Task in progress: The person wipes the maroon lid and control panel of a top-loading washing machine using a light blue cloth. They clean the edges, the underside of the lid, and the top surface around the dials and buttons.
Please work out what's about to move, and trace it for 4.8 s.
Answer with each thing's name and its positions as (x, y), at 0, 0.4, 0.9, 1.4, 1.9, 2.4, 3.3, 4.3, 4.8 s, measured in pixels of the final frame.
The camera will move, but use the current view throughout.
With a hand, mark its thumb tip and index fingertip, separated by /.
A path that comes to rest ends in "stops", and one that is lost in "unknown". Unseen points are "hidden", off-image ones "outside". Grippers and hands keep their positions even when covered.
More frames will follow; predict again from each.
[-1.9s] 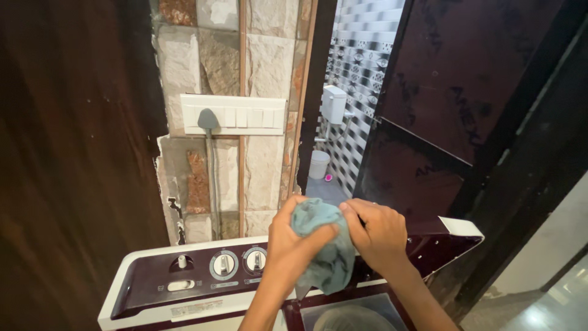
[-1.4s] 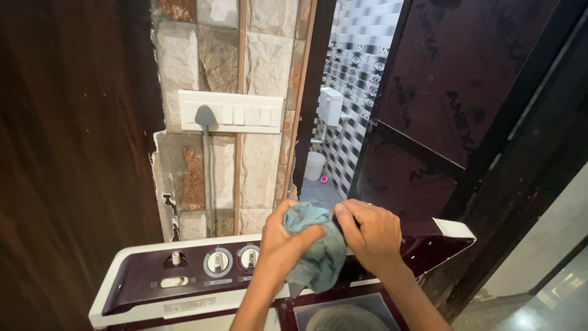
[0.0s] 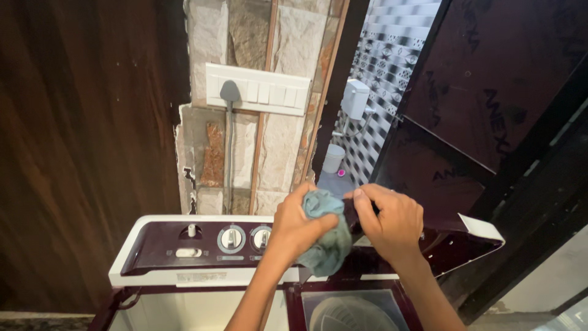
light blue cloth: (326, 234) (330, 232) (326, 233) (322, 233) (318, 243) (318, 243) (315, 243) (312, 246) (311, 248)
left hand: (334, 217)/(323, 202) (338, 218)/(326, 203) (335, 217)/(324, 203) (335, 221)/(323, 201) (330, 229)/(319, 218) (330, 228)/(319, 216) (327, 226)/(315, 217) (328, 229)/(312, 205) (324, 232)/(309, 209)

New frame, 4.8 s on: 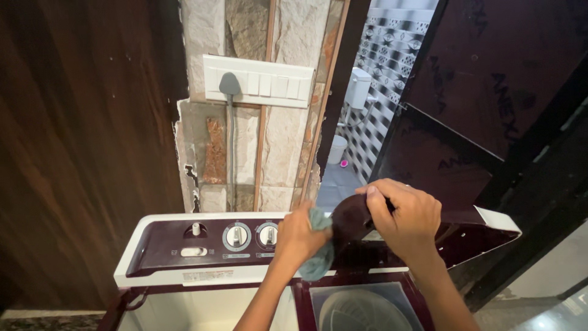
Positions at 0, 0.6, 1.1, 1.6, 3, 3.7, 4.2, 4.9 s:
light blue cloth: (318, 245) (313, 259) (311, 259) (310, 258) (313, 245) (302, 269) (306, 270) (305, 262)
maroon washing machine lid: (409, 237) (414, 234) (413, 237) (412, 238) (406, 234) (397, 232) stops
left hand: (331, 229)/(314, 205) (325, 244)/(313, 230) (322, 243)/(311, 232) (322, 243)/(311, 230) (321, 229)/(310, 216) (310, 251)/(301, 245) (313, 254)/(303, 246) (313, 247)/(303, 237)

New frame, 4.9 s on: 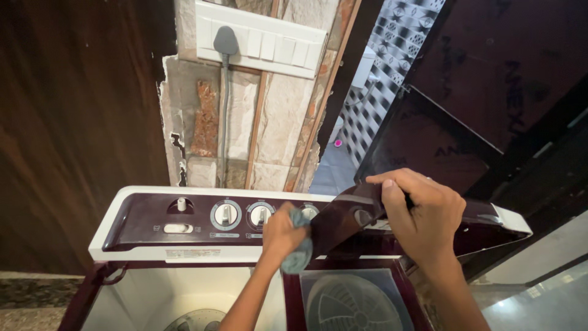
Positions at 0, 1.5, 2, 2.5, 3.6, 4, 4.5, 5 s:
light blue cloth: (298, 243) (343, 191) (352, 210) (364, 276) outside outside outside outside
maroon washing machine lid: (409, 227) (405, 232) (413, 237) (415, 276) outside (360, 325) (361, 319) (361, 319)
left hand: (307, 228)/(297, 217) (358, 176)/(340, 154) (369, 195)/(343, 168) (380, 262)/(349, 230) outside/(392, 326) outside/(376, 323) outside/(368, 319) outside/(393, 330)
right hand: (388, 178)/(374, 176) (475, 211)/(468, 222) (449, 211)/(451, 222) (441, 278)/(436, 272) outside outside outside outside

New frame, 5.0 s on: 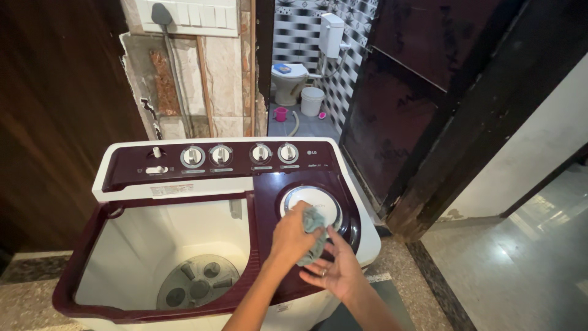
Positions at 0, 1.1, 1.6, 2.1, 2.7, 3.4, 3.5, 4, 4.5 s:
light blue cloth: (312, 234) (289, 194) (292, 188) (284, 183) (283, 181) (278, 181) (277, 187) (275, 183) (272, 179)
left hand: (321, 231)/(311, 210) (284, 218)/(286, 192) (280, 212)/(283, 182) (271, 199)/(267, 183) (262, 181)/(258, 176) (259, 188)/(258, 175) (260, 189)/(259, 174) (261, 193)/(259, 176) (263, 194)/(260, 176)
right hand: (331, 230)/(320, 244) (280, 203)/(296, 177) (286, 196)/(294, 173) (279, 196)/(287, 166) (287, 192)/(284, 171) (284, 191)/(275, 172) (284, 195)/(274, 176) (281, 191)/(271, 173) (279, 187)/(270, 170)

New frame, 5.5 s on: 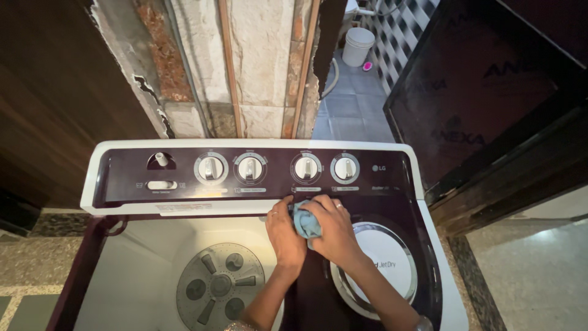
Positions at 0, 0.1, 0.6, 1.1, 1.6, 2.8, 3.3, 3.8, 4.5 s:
light blue cloth: (306, 222) (305, 218) (300, 211) (300, 210) (303, 218) (301, 212) (299, 215) (307, 224) (311, 214)
left hand: (294, 219)/(289, 196) (294, 219)/(288, 196) (292, 220)/(284, 195) (292, 220)/(285, 195) (292, 219)/(284, 195) (291, 224)/(285, 197) (295, 226)/(288, 199) (291, 223)/(287, 197) (294, 207)/(287, 197)
right hand: (313, 234)/(302, 208) (314, 230)/(302, 204) (309, 222)/(297, 200) (311, 222)/(298, 199) (311, 230)/(300, 205) (311, 222)/(300, 200) (306, 231)/(297, 204) (313, 236)/(303, 210) (322, 225)/(307, 203)

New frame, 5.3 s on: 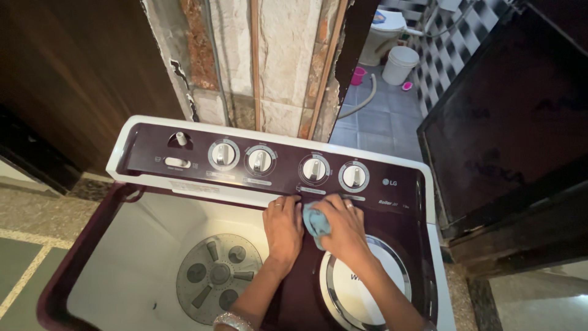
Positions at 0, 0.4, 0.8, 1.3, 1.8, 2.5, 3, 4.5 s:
light blue cloth: (316, 222) (313, 230) (313, 234) (320, 226) (322, 218) (329, 228) (330, 223) (339, 218)
right hand: (323, 237)/(311, 209) (323, 245)/(310, 216) (320, 248)/(307, 219) (327, 241)/(315, 212) (331, 231)/(318, 205) (335, 239)/(323, 215) (338, 238)/(327, 209) (343, 228)/(340, 205)

